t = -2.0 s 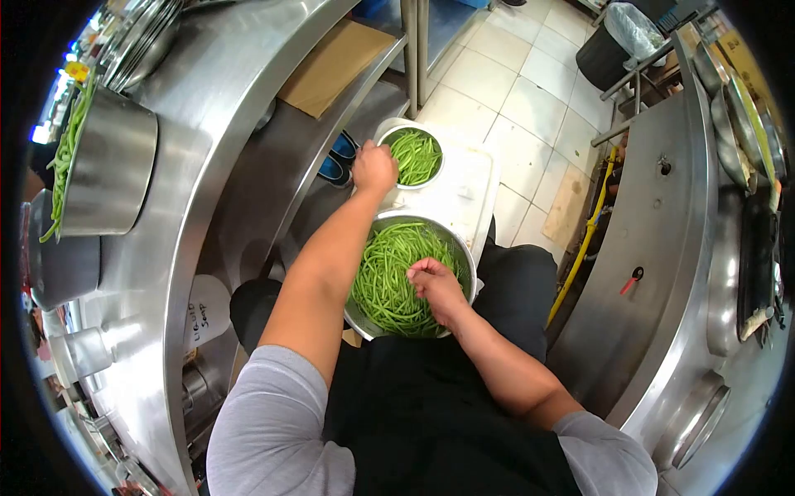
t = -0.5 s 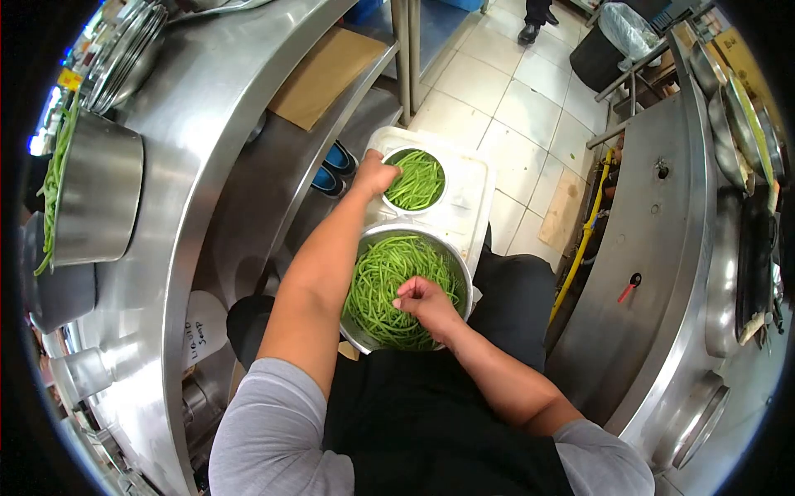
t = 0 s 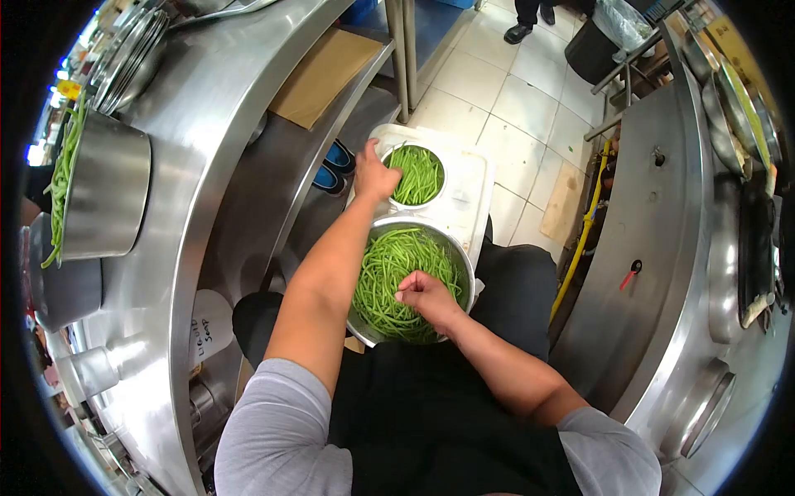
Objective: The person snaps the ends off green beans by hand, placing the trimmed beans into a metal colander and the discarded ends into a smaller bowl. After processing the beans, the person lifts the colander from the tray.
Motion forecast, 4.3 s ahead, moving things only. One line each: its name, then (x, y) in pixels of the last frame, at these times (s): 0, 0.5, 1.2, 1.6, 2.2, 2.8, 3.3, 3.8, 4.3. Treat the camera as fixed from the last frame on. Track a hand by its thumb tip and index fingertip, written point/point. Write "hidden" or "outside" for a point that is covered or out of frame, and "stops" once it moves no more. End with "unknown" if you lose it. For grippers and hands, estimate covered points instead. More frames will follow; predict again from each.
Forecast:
small metal bowl of green beans: (412, 175) (414, 175) (414, 177) (409, 184) (409, 184) (409, 184) (409, 184) (410, 169) (395, 160)
white plastic tray: (429, 213) (429, 213) (429, 213) (429, 213) (429, 213) (429, 213) (408, 220) (413, 213) (407, 210)
left hand: (393, 168)/(380, 147) (396, 169)/(403, 137) (392, 170)/(391, 150) (337, 264)/(329, 240) (329, 301)/(321, 288) (355, 313)/(346, 296) (314, 261)/(329, 262) (338, 273)/(331, 269) (325, 272)/(322, 283)
right hand: (396, 296)/(401, 291) (399, 294)/(404, 292) (399, 287)/(401, 286) (415, 278)/(416, 275) (395, 256)/(393, 242) (406, 302)/(408, 293) (480, 239)/(483, 233) (465, 253)/(483, 255) (455, 255)/(468, 258)

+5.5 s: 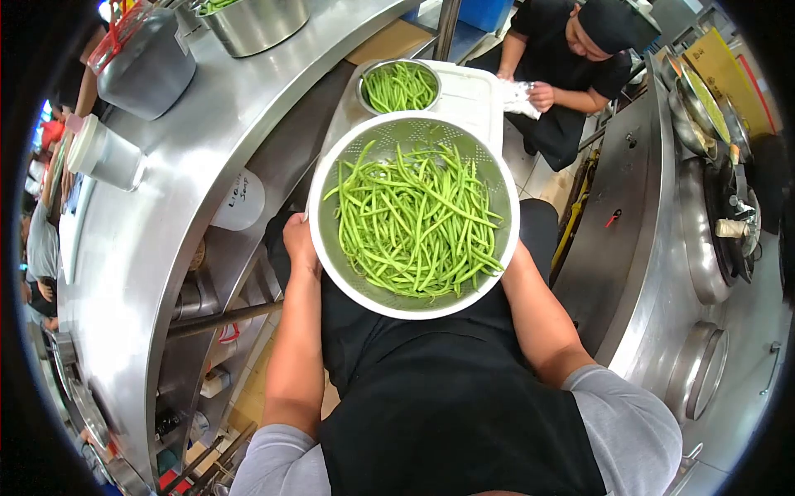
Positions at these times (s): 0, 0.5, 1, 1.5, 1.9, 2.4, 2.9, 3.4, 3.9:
small metal bowl of green beans: (399, 89) (414, 95) (426, 118) (416, 117) (415, 116) (416, 113) (443, 139) stops
white plastic tray: (414, 151) (422, 153) (428, 164) (427, 170) stops
left hand: (318, 210)/(319, 218) (331, 198)/(329, 206) (356, 191)/(350, 200) (354, 200)/(345, 202) (354, 197)/(351, 199) (355, 166)/(347, 172) (397, 163)/(383, 149) (398, 179)/(385, 183) (426, 179)/(426, 179)
right hand: (493, 198)/(484, 205) (494, 205)/(481, 209) (485, 203)/(472, 204) (470, 205)/(478, 210) (475, 207)/(480, 213) (442, 138)/(434, 121) (464, 168)/(458, 157) (445, 196)/(449, 189) (423, 198)/(422, 196)

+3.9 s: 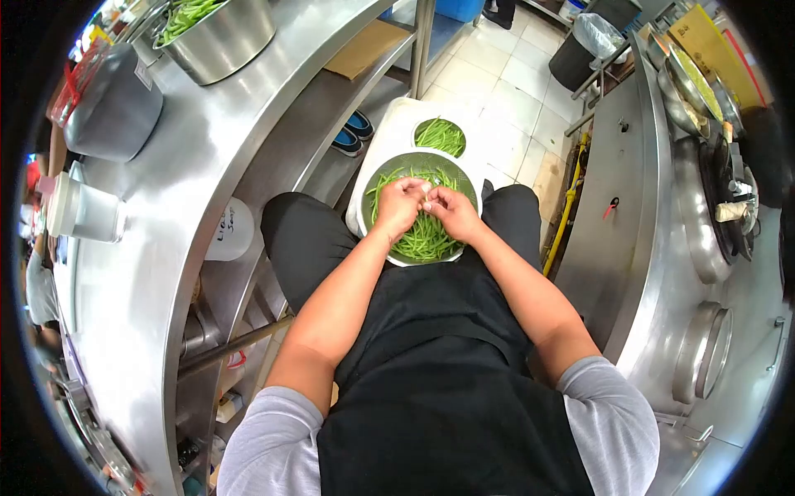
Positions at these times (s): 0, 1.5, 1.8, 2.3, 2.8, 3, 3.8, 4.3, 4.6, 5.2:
handful of green beans: hidden hidden hidden (401, 195) (403, 194) (404, 195) (401, 189) (385, 177) (390, 177) (377, 176)
left hand: (428, 186)/(427, 185) (397, 187)/(391, 187) (409, 215)/(400, 210) (416, 206)/(409, 202) (417, 202)/(412, 199) (418, 203)/(413, 200) (415, 198)/(410, 191) (399, 179)/(397, 178) (407, 180)/(406, 176) (380, 176)/(380, 173)
right hand: (425, 205)/(424, 203) (435, 216)/(434, 210) (436, 202)/(437, 192) (435, 191)/(438, 191) (437, 187)/(437, 193) (436, 188)/(436, 195) (435, 190)/(436, 192) (421, 213)/(417, 210) (429, 196)/(429, 203) (430, 207)/(424, 197)

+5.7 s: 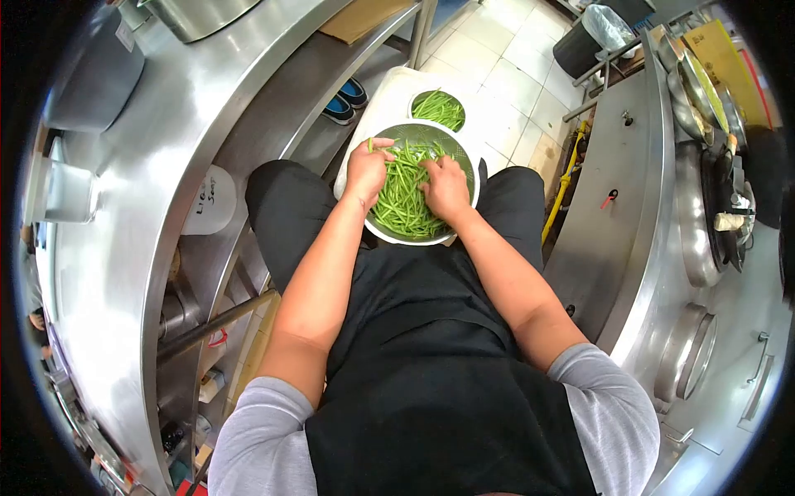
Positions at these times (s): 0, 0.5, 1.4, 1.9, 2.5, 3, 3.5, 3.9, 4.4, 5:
handful of green beans: (375, 150) (395, 157) (401, 162) (406, 162) (385, 143) (385, 143) (400, 158) (410, 173) (393, 149) (384, 146)
left hand: (383, 149)/(390, 140) (401, 166)/(415, 149) (423, 172)/(415, 165) (416, 163)/(416, 157) (399, 139)/(400, 148) (398, 147)/(405, 144) (416, 171)/(419, 162) (425, 178)/(415, 176) (400, 144)/(400, 143) (391, 139)/(390, 139)
right hand: (424, 183)/(424, 175) (446, 165)/(443, 166) (438, 164)/(440, 162) (436, 163)/(436, 171) (421, 174)/(417, 174) (449, 171)/(453, 157) (430, 175)/(430, 171) (433, 173)/(433, 171) (419, 176)/(414, 177) (420, 165)/(418, 167)

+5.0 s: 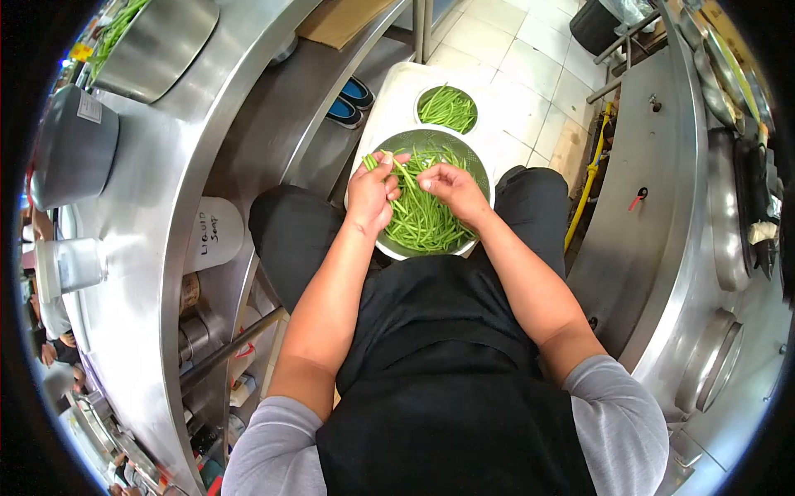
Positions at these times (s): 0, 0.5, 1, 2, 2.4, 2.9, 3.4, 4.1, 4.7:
handful of green beans: (381, 165) (383, 178) (388, 161) (408, 186) (386, 166) (390, 165) (371, 163) (385, 167) (393, 169)
left hand: (388, 157)/(387, 157) (395, 169)/(394, 168) (398, 156)/(401, 157) (420, 194)/(413, 185) (405, 162)/(405, 164) (405, 165)/(402, 164) (382, 158)/(382, 159) (403, 160)/(403, 160) (406, 170)/(405, 173)
right hand: (423, 181)/(422, 182) (423, 187)/(422, 188) (435, 190)/(434, 189) (437, 184)/(439, 182) (435, 176)/(433, 173) (425, 189)/(425, 191) (423, 218)/(431, 213) (421, 194)/(418, 194) (422, 202)/(420, 191)

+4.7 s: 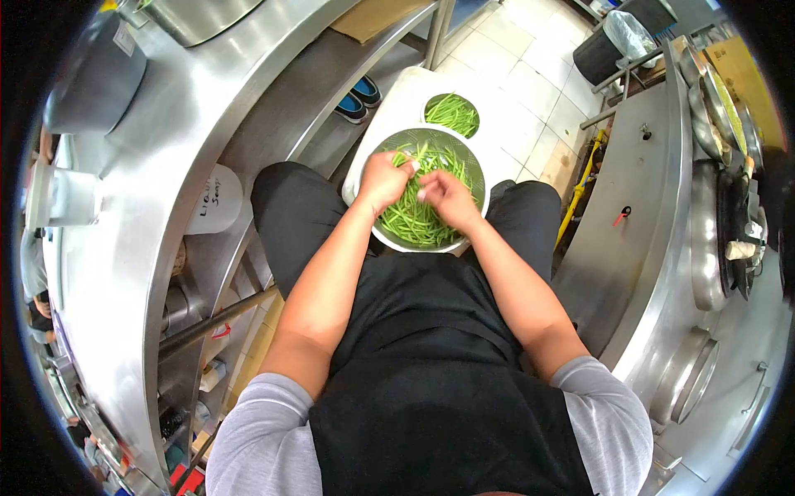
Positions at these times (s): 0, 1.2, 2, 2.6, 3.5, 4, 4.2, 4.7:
handful of green beans: (400, 160) (407, 165) (419, 177) (398, 157) (384, 151) (391, 153) (391, 153) (405, 177)
left hand: (413, 162)/(411, 166) (420, 177)/(419, 168) (433, 187)/(432, 193) (413, 158)/(416, 160) (403, 153)/(405, 151) (409, 148)/(405, 149) (405, 147)/(408, 150) (417, 183)/(410, 177)
right hand: (424, 195)/(423, 185) (432, 179)/(433, 179) (449, 175)/(452, 175) (429, 186)/(425, 185) (443, 174)/(443, 175) (427, 180)/(428, 185) (430, 176)/(432, 181) (431, 183)/(435, 176)

